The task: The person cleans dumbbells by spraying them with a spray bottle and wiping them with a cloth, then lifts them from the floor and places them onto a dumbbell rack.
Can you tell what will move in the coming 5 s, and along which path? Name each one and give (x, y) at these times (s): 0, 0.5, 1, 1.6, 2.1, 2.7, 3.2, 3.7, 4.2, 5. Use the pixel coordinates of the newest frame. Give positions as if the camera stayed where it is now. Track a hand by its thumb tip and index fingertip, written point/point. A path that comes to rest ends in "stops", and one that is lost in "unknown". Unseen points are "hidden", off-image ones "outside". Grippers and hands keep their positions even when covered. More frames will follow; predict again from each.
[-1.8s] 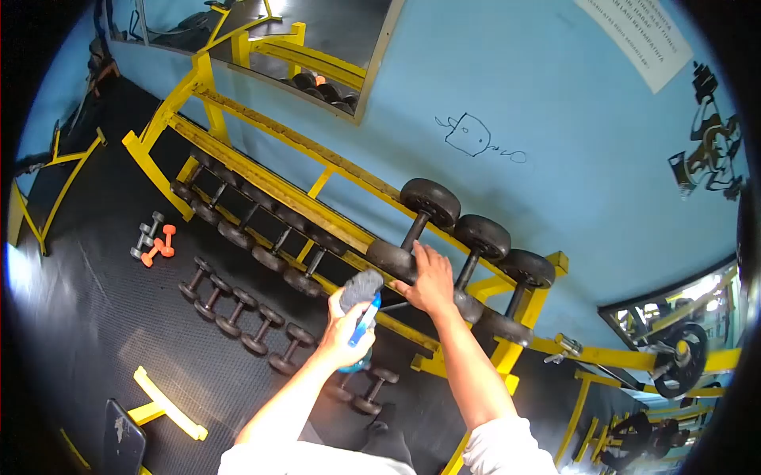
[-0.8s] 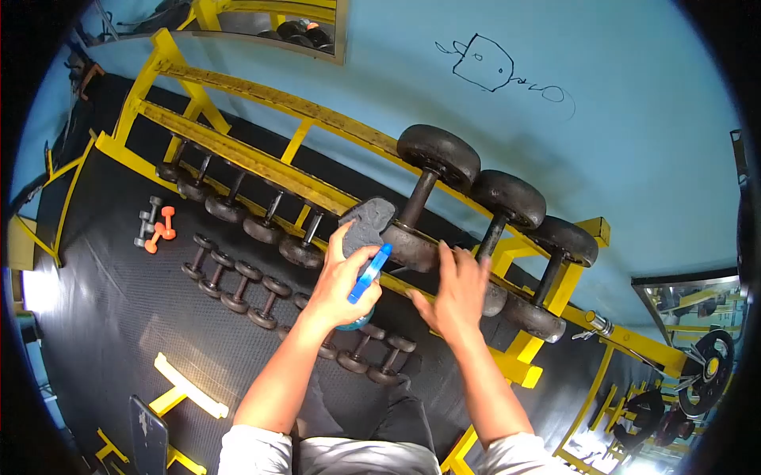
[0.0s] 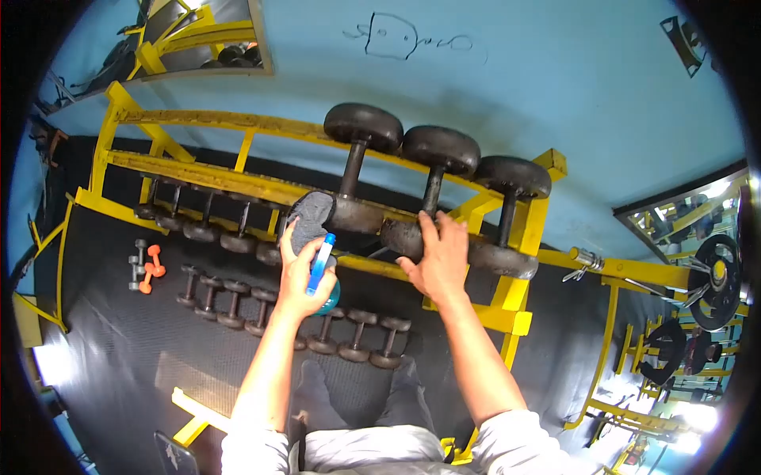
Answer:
blue spray bottle: (322, 277) (368, 324) (359, 371) (336, 374) (273, 386) (169, 376) (186, 292) (204, 225) (169, 268) (202, 269)
gray and blue cloth: (310, 217) (359, 290) (346, 352) (325, 358) (264, 368) (148, 340) (162, 256) (196, 196) (166, 227) (270, 272)
black round-headed dumbbell: (358, 335) (358, 335) (358, 335) (359, 334) (357, 382) (247, 332) (258, 160) (281, 163) stops
left hand: (327, 272)/(325, 242) (369, 326)/(369, 307) (363, 373)/(355, 359) (340, 377)/(333, 365) (280, 391)/(274, 379) (160, 365)/(161, 353) (190, 291)/(175, 270) (213, 230)/(203, 204) (163, 249)/(166, 234) (211, 261)/(216, 239)
right hand: (408, 260)/(424, 219) (387, 315)/(399, 296) (384, 349)/(392, 346) (353, 325)/(355, 329) (351, 375)/(355, 379) (233, 320)/(244, 328) (251, 158)/(252, 161) (273, 155)/(276, 158) (221, 186)/(246, 174) (278, 270)/(280, 260)

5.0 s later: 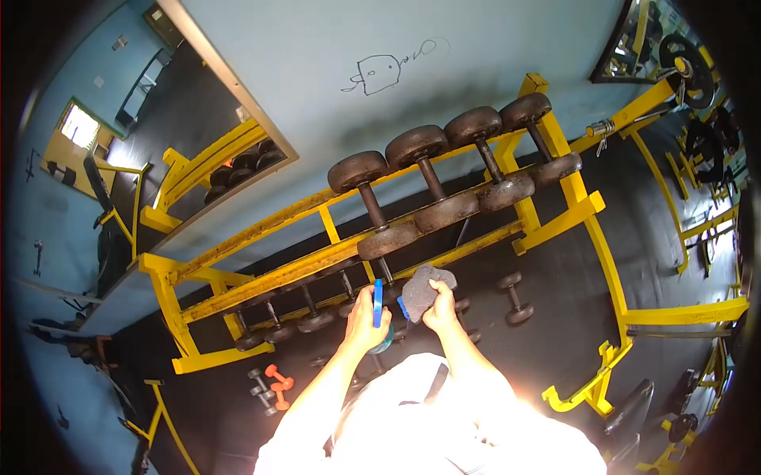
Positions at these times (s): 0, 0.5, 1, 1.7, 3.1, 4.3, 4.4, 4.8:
blue spray bottle: (379, 323) (358, 314) (349, 316) (335, 324) (342, 337) (327, 286) (326, 278) (336, 259)
gray and blue cloth: (424, 290) (364, 278) (409, 248) (417, 234) (362, 280) (369, 216) (370, 217) (391, 225)
left hand: (384, 311)/(375, 292) (360, 306)/(350, 282) (352, 309)/(344, 287) (335, 316)/(324, 298) (342, 329)/(326, 311) (327, 280)/(315, 265) (327, 270)/(313, 256) (338, 251)/(323, 239)
right hand: (430, 283)/(425, 277) (389, 255)/(379, 251) (405, 242)/(421, 231) (407, 239)/(421, 232) (395, 254)/(380, 259) (335, 260)/(348, 244) (341, 264)/(353, 247) (387, 219)/(395, 216)

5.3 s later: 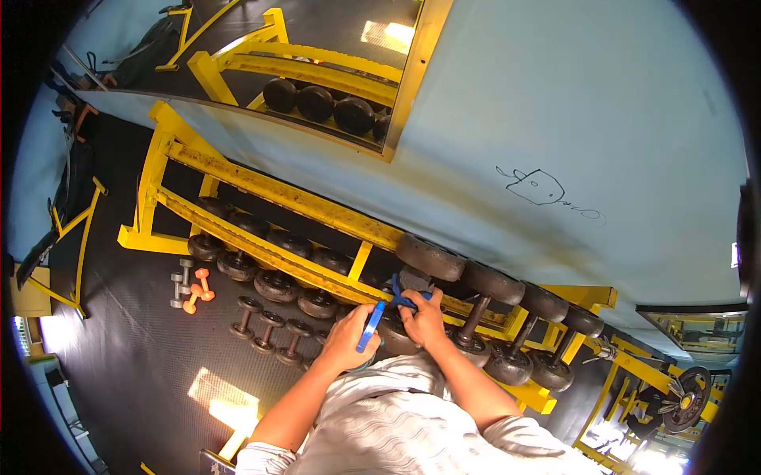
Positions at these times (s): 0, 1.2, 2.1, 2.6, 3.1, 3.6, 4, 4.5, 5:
blue spray bottle: (369, 335) (383, 331) (359, 330) (347, 329) (360, 319) (369, 318) (374, 309) (380, 311) (354, 334)
gray and blue cloth: (411, 289) (442, 305) (416, 285) (444, 296) (421, 238) (402, 227) (442, 247) (437, 296) (408, 237)
left hand: (375, 335)/(372, 308) (400, 327)/(399, 305) (370, 326)/(368, 298) (364, 331)/(360, 304) (376, 318)/(370, 292) (385, 314)/(379, 290) (391, 305)/(386, 280) (396, 309)/(393, 283) (369, 326)/(361, 306)
right hand: (406, 304)/(409, 292) (453, 303)/(464, 290) (436, 289)/(433, 280) (464, 298)/(469, 291) (384, 251)/(392, 238) (416, 229)/(413, 232) (447, 266)/(451, 248) (449, 307)/(454, 286) (390, 256)/(396, 245)

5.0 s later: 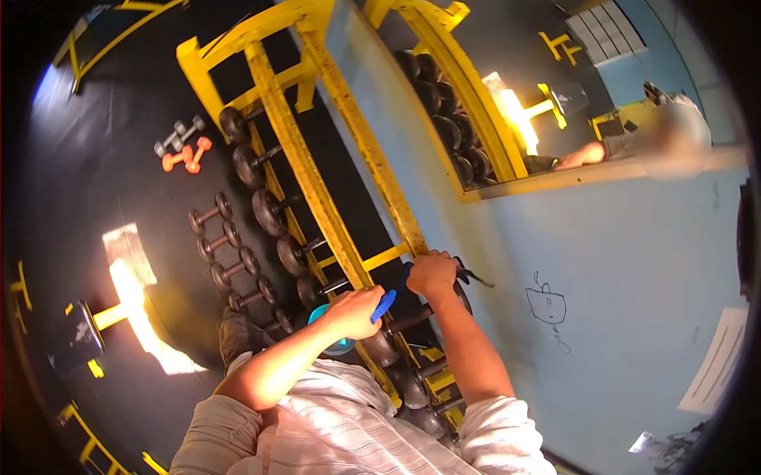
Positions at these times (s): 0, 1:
blue spray bottle: (354, 319) (319, 324)
gray and blue cloth: (442, 271) (429, 318)
left hand: (375, 322)/(378, 300) (339, 333)/(345, 307)
right hand: (418, 275)/(425, 269) (425, 332)/(424, 326)

